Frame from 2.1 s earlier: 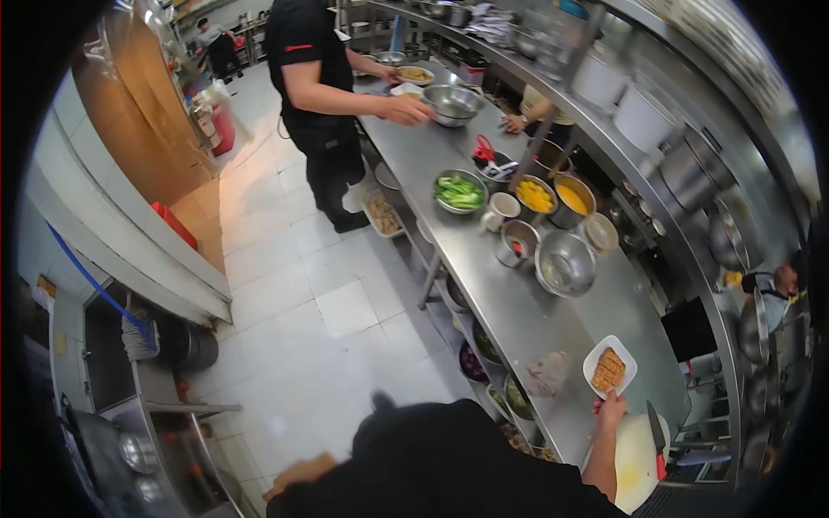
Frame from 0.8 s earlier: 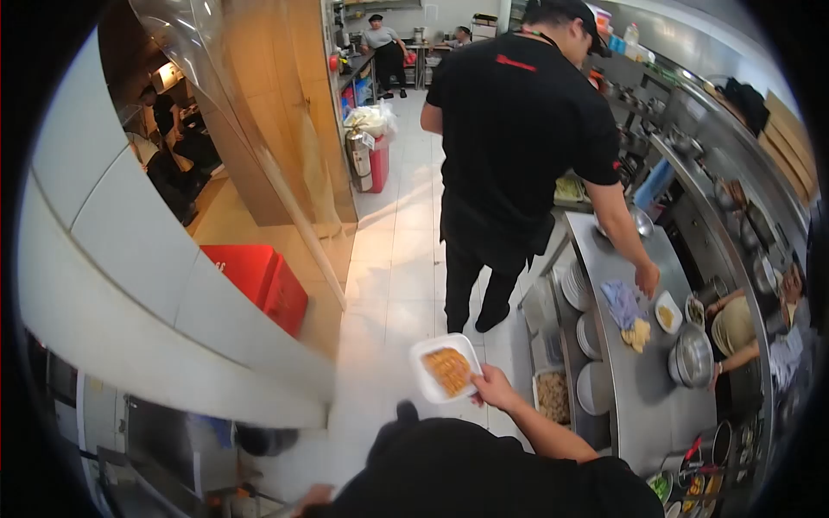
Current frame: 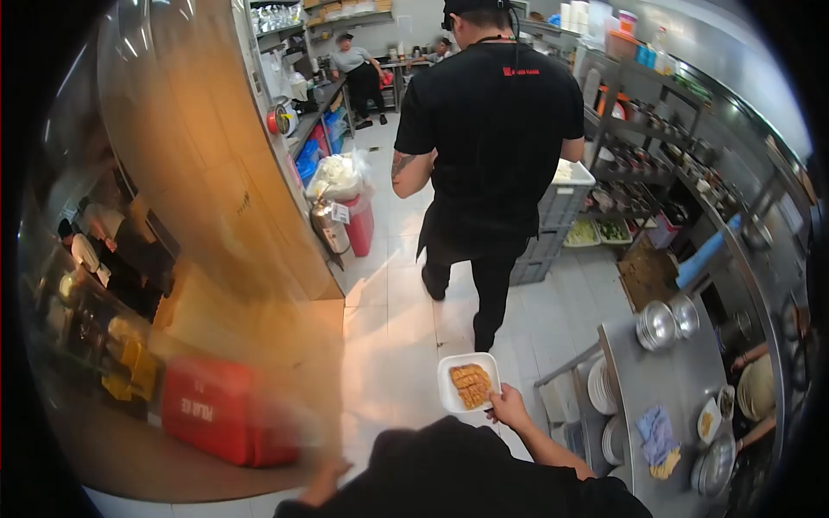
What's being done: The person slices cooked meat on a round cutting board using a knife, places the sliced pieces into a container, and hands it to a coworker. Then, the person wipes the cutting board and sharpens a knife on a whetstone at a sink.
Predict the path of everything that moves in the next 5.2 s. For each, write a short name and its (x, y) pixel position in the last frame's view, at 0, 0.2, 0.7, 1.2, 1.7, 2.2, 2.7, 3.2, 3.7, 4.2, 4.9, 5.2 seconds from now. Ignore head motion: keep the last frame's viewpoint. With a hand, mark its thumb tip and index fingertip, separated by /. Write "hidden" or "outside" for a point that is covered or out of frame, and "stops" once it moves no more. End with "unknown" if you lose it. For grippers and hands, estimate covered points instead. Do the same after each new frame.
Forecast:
white square dish of sliced meat: (469, 383) (433, 306) (451, 241) (462, 197) (408, 128) (425, 120) (392, 111) (339, 96) (330, 90) (328, 86) (317, 78) hidden
left hand: (361, 460)/(356, 459) (349, 449)/(342, 453) (378, 305)/(371, 304) (370, 243)/(363, 249) (381, 215)/(377, 219) (371, 143)/(367, 148) (370, 135)/(364, 140) (358, 129)/(354, 134) (332, 120)/(328, 123) (332, 138)/(329, 145) (330, 129)/(329, 136) (342, 129)/(342, 136)
right hand: (488, 389)/(489, 389) (455, 308)/(455, 313) (462, 238)/(461, 243) (469, 194)/(470, 198) (417, 127)/(417, 132) (427, 117)/(431, 121) (399, 108)/(400, 111) (345, 97)/(346, 100) (334, 93)/(335, 96) (331, 89)/(331, 91) (311, 65)/(309, 67) (299, 55)/(294, 55)

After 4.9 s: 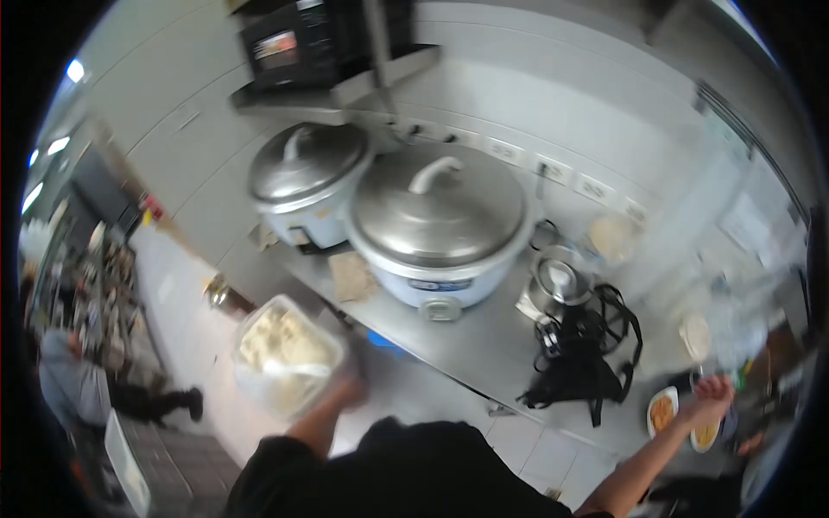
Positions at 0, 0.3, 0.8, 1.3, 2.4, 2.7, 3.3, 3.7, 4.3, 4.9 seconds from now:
left hand: (370, 391)/(360, 381) (354, 415)/(345, 407) (316, 487)/(312, 483) outside outside (179, 461)/(182, 464) (163, 425)/(168, 430) (140, 362)/(142, 365) (141, 351)/(141, 355) (141, 293)/(142, 299)
right hand: (727, 385)/(724, 372) (752, 294)/(751, 262) (201, 311)/(230, 325) (362, 448)/(363, 431) (80, 420)/(78, 416) (99, 405)/(100, 404) (195, 352)/(202, 351) (169, 310)/(172, 309) (161, 284)/(164, 285) (152, 248)/(157, 247)

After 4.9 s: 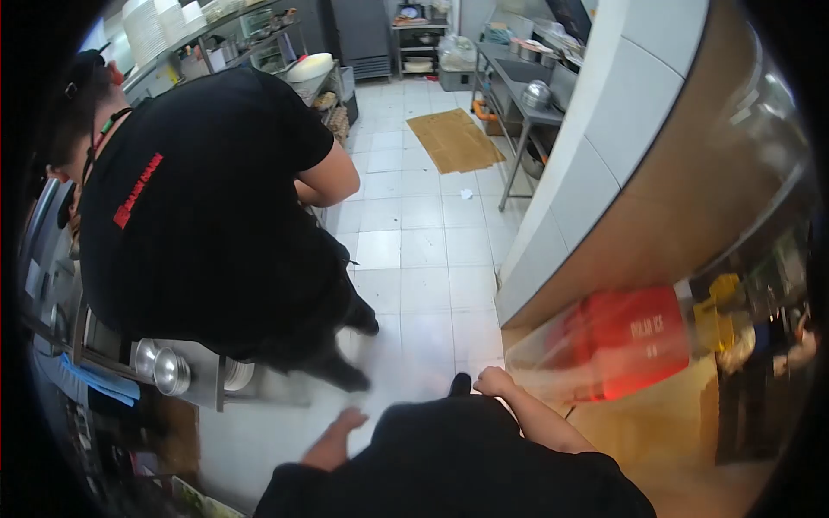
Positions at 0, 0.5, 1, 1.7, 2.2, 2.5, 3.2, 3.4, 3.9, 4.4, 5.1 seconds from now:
grey wiping cloth: hidden (300, 94) (300, 94) (300, 94) (300, 94) (300, 94) (292, 110) (297, 103) (269, 101) (319, 77) (288, 69)
left hand: (371, 413)/(362, 408) (402, 346)/(398, 350) (398, 192)/(398, 196) (375, 174)/(374, 183) (347, 127)/(343, 133) (317, 78)/(311, 78) (293, 93)/(286, 100) (298, 89)/(289, 93) (271, 91)/(262, 92) (320, 69)/(310, 69) (288, 56)/(285, 59)
right hand: (474, 381)/(483, 382) (468, 227)/(465, 222) (519, 231)/(522, 229) (445, 116)/(449, 118) (399, 97)/(397, 100) (405, 91)/(405, 94) (364, 69)/(362, 72) (332, 54)/(329, 56) (301, 52)/(295, 51) (302, 55)/(297, 55) (305, 53)/(301, 53)

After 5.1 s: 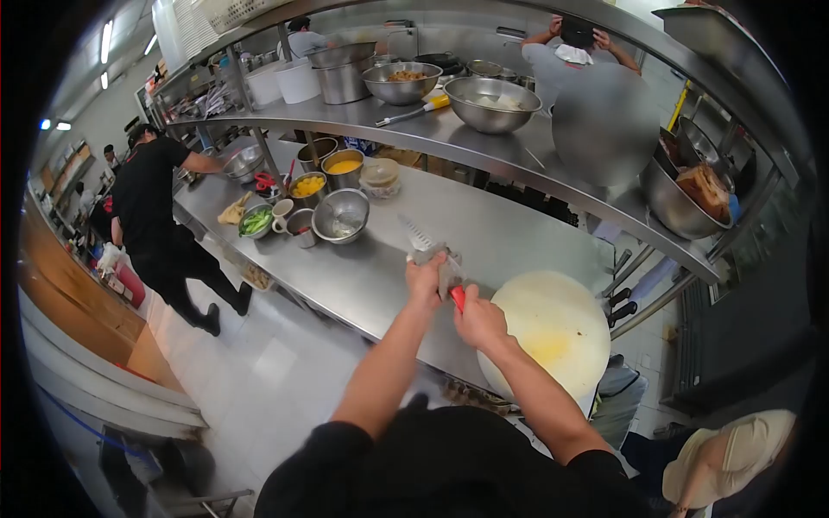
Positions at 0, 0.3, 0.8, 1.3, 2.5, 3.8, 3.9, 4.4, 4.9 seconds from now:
grey wiping cloth: (440, 265) (419, 247) (422, 300) (570, 314) (555, 339) (555, 337) (554, 336) (556, 337) (590, 402)
red-handled knife: (435, 263) (457, 296) (619, 436) (609, 439) (603, 401) (632, 327) (621, 322) stops
wide knife with dark handle: (622, 312) (622, 312) (622, 312) (622, 312) (622, 312) (622, 312) (622, 312) (636, 372) (668, 448)
left hand: (443, 248)/(435, 243) (423, 231)/(418, 228) (427, 299)/(425, 278) (580, 339)/(587, 326) (536, 346)/(560, 324) (534, 349)/(554, 321) (534, 349)/(553, 320) (536, 349)/(556, 323) (587, 408)/(598, 396)
right hand: (459, 308)/(472, 298) (483, 336)/(497, 327) (600, 465)/(596, 465) (595, 468)/(588, 473) (621, 405)/(616, 409) (643, 319)/(645, 318) (637, 335)/(641, 332) (657, 359)/(653, 363) (655, 484)/(657, 474)

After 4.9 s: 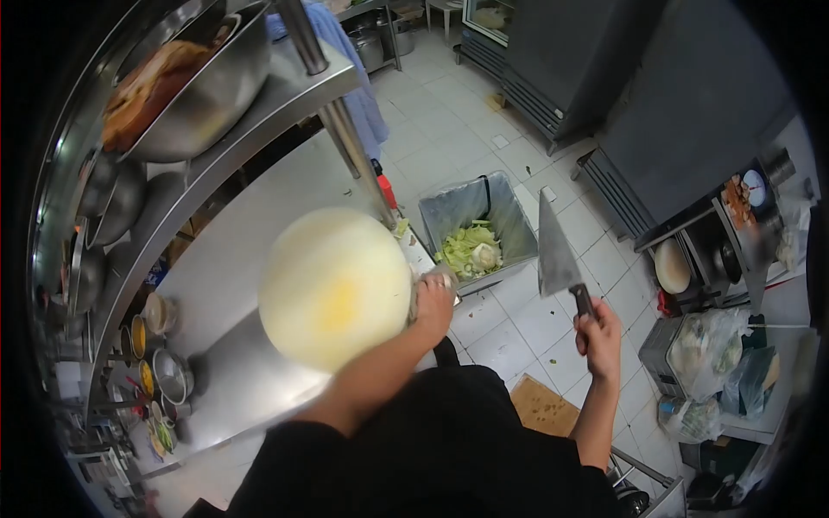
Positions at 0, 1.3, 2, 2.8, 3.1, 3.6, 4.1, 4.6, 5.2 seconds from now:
grey wiping cloth: (434, 285) (338, 259) (238, 389) (219, 373) (266, 366) (263, 377) (263, 377) hidden hidden
wide knife with dark handle: (561, 259) (372, 325) (246, 392) (240, 412) (217, 424) (292, 478) outside outside outside
left hand: (440, 290)/(439, 268) (308, 243)/(322, 234) (198, 405)/(209, 367) (223, 376)/(210, 373) (273, 375)/(261, 362) (318, 486)/(304, 485) outside outside outside
right hand: (584, 313)/(578, 296) (455, 344)/(437, 329) (314, 375)/(327, 381) (310, 396)/(316, 396) (292, 406)/(292, 400) (316, 445)/(326, 448) outside outside outside

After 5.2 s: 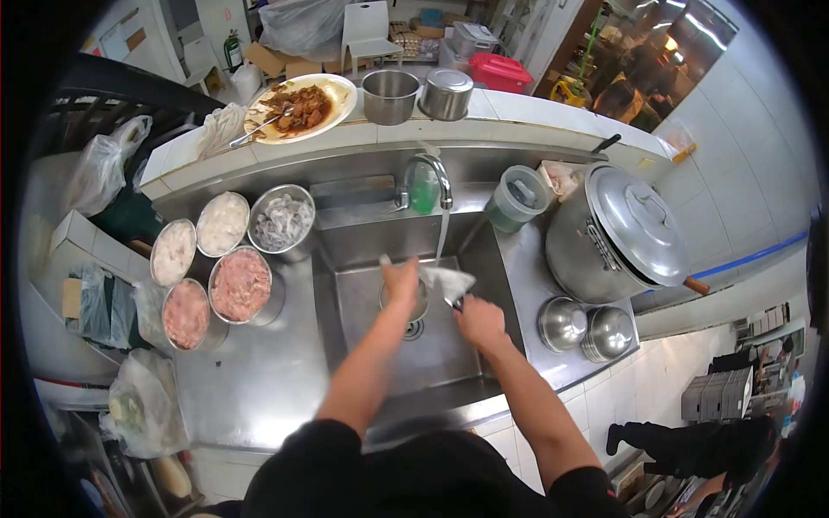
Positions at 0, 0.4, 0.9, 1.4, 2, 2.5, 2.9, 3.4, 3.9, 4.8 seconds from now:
wide knife with dark handle: (447, 284) (409, 258) (422, 261) (424, 267) (467, 265) (458, 309) (445, 313) (448, 315) (456, 321) (532, 269)
grey rectangular whetstone: (354, 196) (354, 196) (354, 196) (354, 196) (354, 196) (354, 193) (355, 195) (354, 194) (409, 259) (431, 294)
left hand: (415, 250)/(400, 250) (419, 257)/(421, 259) (425, 260)/(423, 262) (461, 261)/(450, 241) (433, 234)/(425, 225) (368, 195)/(360, 165) (356, 191)/(373, 159) (354, 196)/(366, 167) (411, 241)/(372, 206) (427, 239)/(426, 260)
right hand: (456, 312)/(469, 306) (426, 251)/(431, 247) (443, 291)/(454, 284) (446, 296)/(447, 306) (470, 281)/(483, 287) (466, 328)/(475, 337) (457, 335)/(465, 342) (463, 338)/(470, 346) (466, 343)/(471, 352) (521, 297)/(534, 295)

